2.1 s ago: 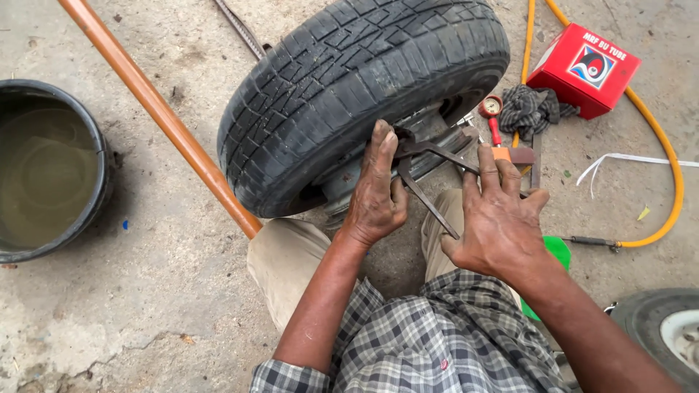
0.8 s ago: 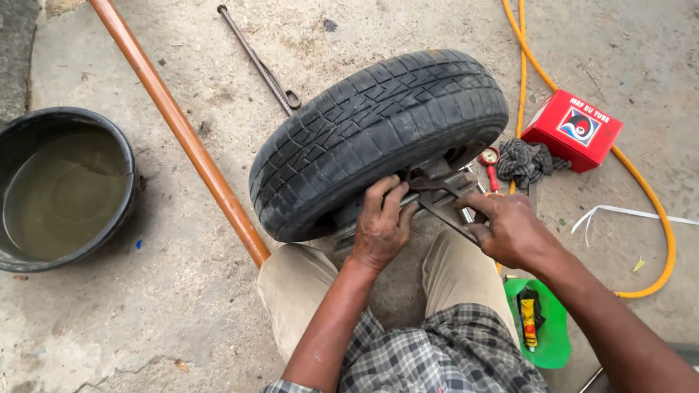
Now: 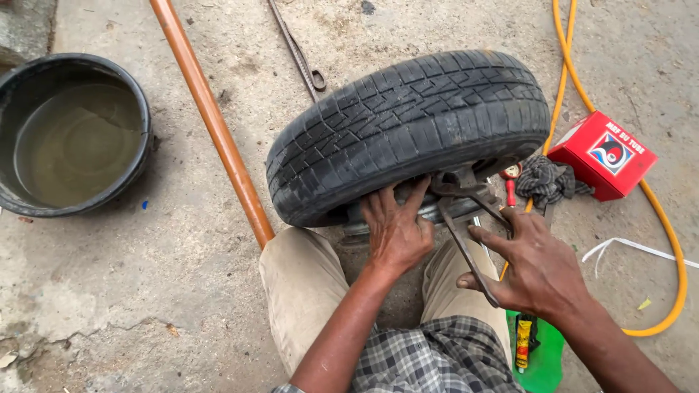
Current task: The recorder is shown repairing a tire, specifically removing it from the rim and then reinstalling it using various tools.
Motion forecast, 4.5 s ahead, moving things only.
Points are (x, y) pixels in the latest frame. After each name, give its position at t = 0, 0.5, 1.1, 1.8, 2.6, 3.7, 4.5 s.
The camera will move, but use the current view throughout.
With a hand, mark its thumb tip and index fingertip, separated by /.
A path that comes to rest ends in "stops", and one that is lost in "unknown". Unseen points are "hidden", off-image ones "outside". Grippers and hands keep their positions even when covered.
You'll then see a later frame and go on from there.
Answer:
black tire on steel rim: (407, 143) (408, 149) (409, 151) (412, 156) (409, 160) (412, 168) (412, 158)
long metal pincers: (472, 224) (460, 225) (464, 232) (461, 241) (462, 242) (463, 247) (462, 233)
left hand: (420, 223)/(422, 179) (418, 229)/(418, 182) (442, 232)/(432, 197) (446, 237)/(422, 197) (444, 244)/(427, 203) (450, 261)/(452, 229) (449, 250)/(431, 206)
right hand: (458, 288)/(472, 225) (441, 273)/(471, 213) (483, 253)/(479, 230) (512, 250)/(485, 221) (469, 292)/(489, 224) (482, 252)/(482, 216) (465, 285)/(492, 208)

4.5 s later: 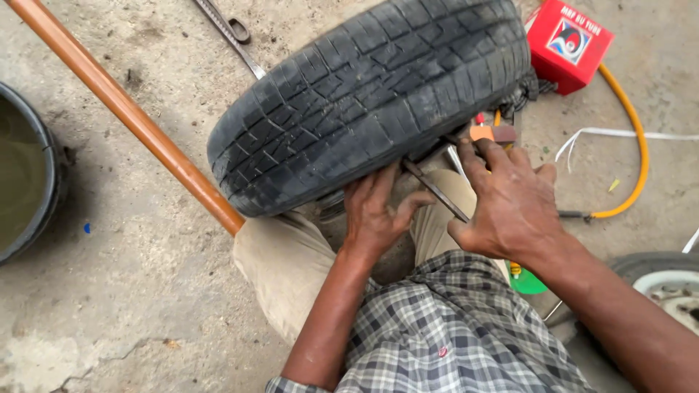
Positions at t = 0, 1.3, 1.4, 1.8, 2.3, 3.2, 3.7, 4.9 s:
black tire on steel rim: (369, 104) (353, 83) (359, 82) (369, 91) (372, 84) (365, 80) (357, 82) (361, 86)
long metal pincers: (442, 175) (421, 156) (429, 154) (445, 155) (467, 139) (456, 154) (472, 124) (473, 94)
left hand: (433, 197)/(403, 153) (352, 137)/(351, 124) (355, 136)/(354, 124) (371, 147)/(367, 135) (374, 144)/(372, 136) (366, 137)/(372, 121) (367, 139)/(373, 126) (401, 187)/(402, 164)
right hand: (456, 228)/(468, 139) (471, 200)/(460, 150) (474, 196)/(463, 145) (495, 187)/(478, 139) (517, 161)/(484, 127) (497, 206)/(479, 169) (544, 139)/(507, 96) (533, 92)/(537, 56)

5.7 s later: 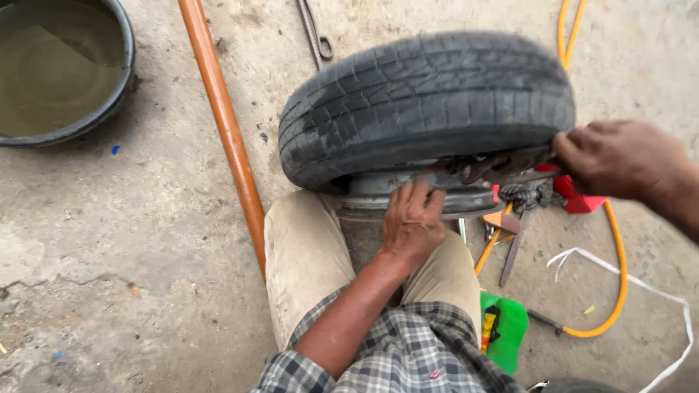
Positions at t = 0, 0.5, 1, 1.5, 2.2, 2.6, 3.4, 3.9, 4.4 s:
long metal pincers: (513, 167) (511, 176) (509, 193) (481, 199) (483, 200) (476, 204) (488, 216) (482, 208) (485, 211)
left hand: (432, 218)/(441, 195) (458, 226)/(452, 164) (438, 217)/(447, 162) (427, 217)/(441, 163) (427, 213)/(443, 159) (426, 209)/(442, 154) (445, 202)/(448, 151) (441, 199)/(447, 149) (437, 209)/(444, 155)
right hand: (576, 167)/(570, 148) (558, 184)/(559, 161) (543, 206)/(546, 191) (509, 234)/(513, 200) (490, 232)/(498, 201) (466, 236)/(480, 230) (450, 236)/(466, 221) (443, 245)/(465, 213) (449, 248)/(459, 225)

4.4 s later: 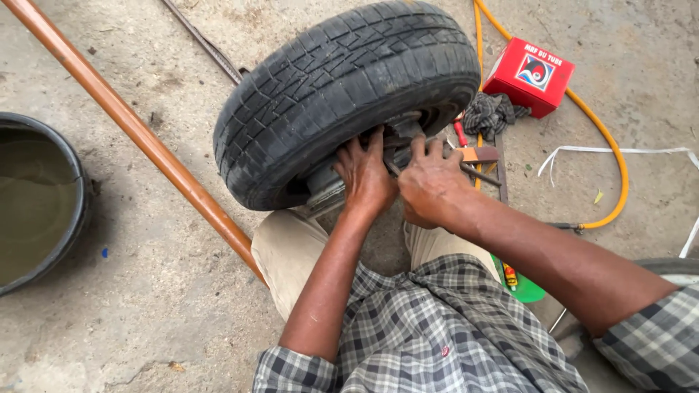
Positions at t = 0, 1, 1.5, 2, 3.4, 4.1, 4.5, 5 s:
black tire on steel rim: (346, 109) (346, 107) (345, 109) (347, 117) (348, 125) (351, 122) (349, 115) (346, 118)
long metal pincers: (431, 158) (416, 160) (407, 159) (417, 163) (419, 171) (400, 172) stops
left hand: (394, 176)/(376, 124) (373, 169)/(369, 127) (366, 170)/(367, 127) (371, 171)/(361, 143) (365, 181)/(360, 165) (374, 180)/(372, 164) (382, 178)/(388, 153) (376, 181)/(366, 156)
right hand: (415, 206)/(417, 180) (395, 199)/(406, 174) (410, 192)/(417, 174) (421, 190)/(427, 168) (390, 207)/(397, 178) (416, 201)/(412, 177) (415, 199)/(409, 163) (430, 196)/(418, 137)

